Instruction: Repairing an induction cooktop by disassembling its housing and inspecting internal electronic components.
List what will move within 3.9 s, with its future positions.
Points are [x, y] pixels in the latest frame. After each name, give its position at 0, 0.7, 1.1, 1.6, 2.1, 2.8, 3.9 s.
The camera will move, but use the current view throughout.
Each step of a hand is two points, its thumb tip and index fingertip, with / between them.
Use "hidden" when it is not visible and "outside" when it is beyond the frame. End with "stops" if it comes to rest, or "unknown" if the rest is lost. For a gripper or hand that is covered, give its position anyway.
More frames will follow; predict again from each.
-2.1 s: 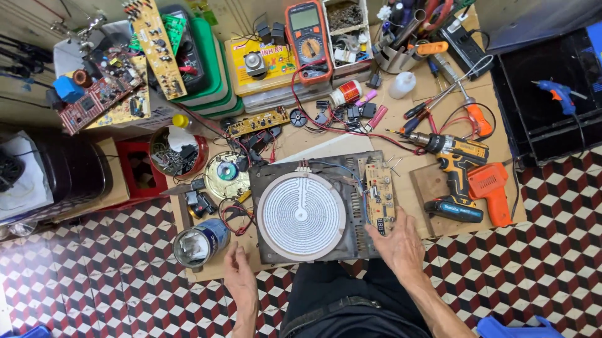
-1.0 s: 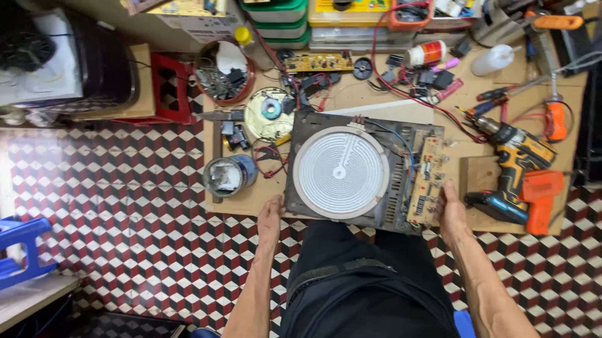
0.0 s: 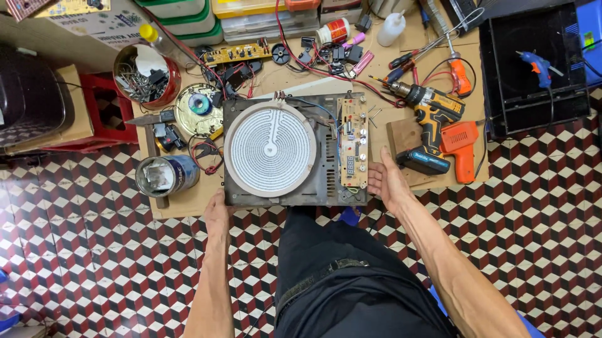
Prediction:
opened cooktop with round coil and circuit board: [294, 150] [294, 149] [293, 149] [294, 150] [294, 154] [290, 157] [304, 199]
left hand: [219, 191]/[227, 191] [212, 191]/[222, 193] [219, 202]/[227, 198] [218, 206]/[223, 198] [244, 204]/[252, 192] [291, 197]/[289, 185] [295, 240]/[295, 227]
right hand: [385, 148]/[364, 164] [387, 144]/[365, 162] [383, 144]/[362, 162] [381, 146]/[362, 162] [381, 145]/[363, 163] [379, 146]/[358, 165] [403, 206]/[374, 218]

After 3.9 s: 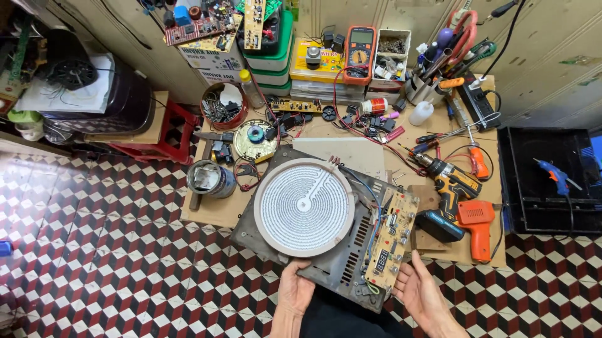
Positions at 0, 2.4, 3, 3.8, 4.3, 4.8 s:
opened cooktop with round coil and circuit board: [325, 225] hidden [131, 300] outside outside outside
right hand: [416, 253]/[385, 262] [348, 318]/[344, 299] [314, 331]/[311, 324] [233, 277]/[235, 274] [82, 262]/[95, 259] outside

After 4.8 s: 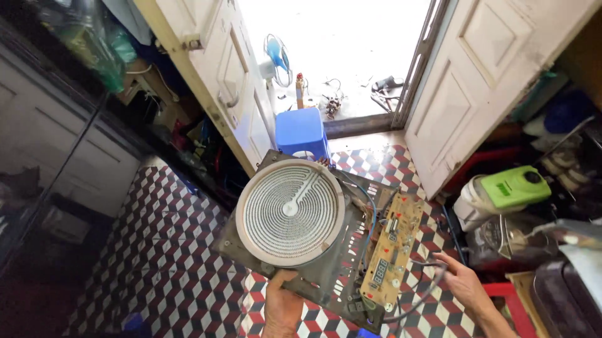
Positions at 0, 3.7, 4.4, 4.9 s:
opened cooktop with round coil and circuit board: [318, 235] hidden [336, 34] [335, 35]
blue plastic stool: [302, 137] [338, 61] [335, 85] [335, 85]
right hand: [442, 266]/[437, 257] [359, 38]/[353, 42] [399, 70]/[395, 85] [395, 93]/[393, 107]

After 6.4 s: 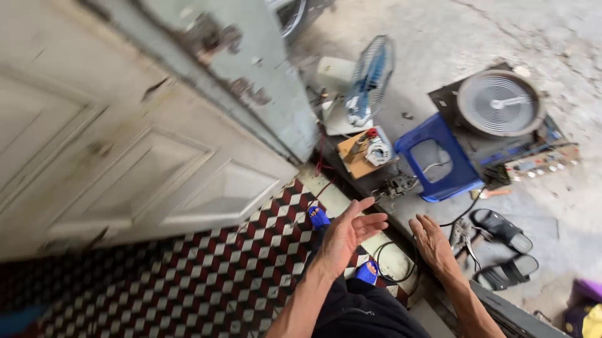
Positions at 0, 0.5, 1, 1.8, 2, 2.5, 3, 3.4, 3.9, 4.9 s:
cream panelled door with lever handle: [132, 164] [132, 164] [138, 159] [193, 211] [223, 218] [419, 200] stops
metal air blow gun: hidden hidden hidden [274, 163] [274, 163] [274, 163] [274, 163] [275, 164] [281, 172] [237, 151]
left hand: [346, 202]/[373, 201] [173, 270]/[165, 260] [54, 227]/[83, 228] [108, 305]/[136, 303] [138, 295]/[156, 287] [173, 227]/[179, 222] [206, 178]/[198, 172] [220, 173]/[215, 172] [224, 171]/[230, 173] [213, 174]/[209, 171]
right hand: [412, 224]/[412, 215] [285, 267]/[277, 234] [139, 274]/[151, 240] [192, 302]/[208, 281] [202, 294]/[211, 283] [248, 210]/[257, 204] [260, 168]/[268, 157] [268, 167]/[274, 164] [275, 181]/[276, 183] [229, 157]/[233, 153]

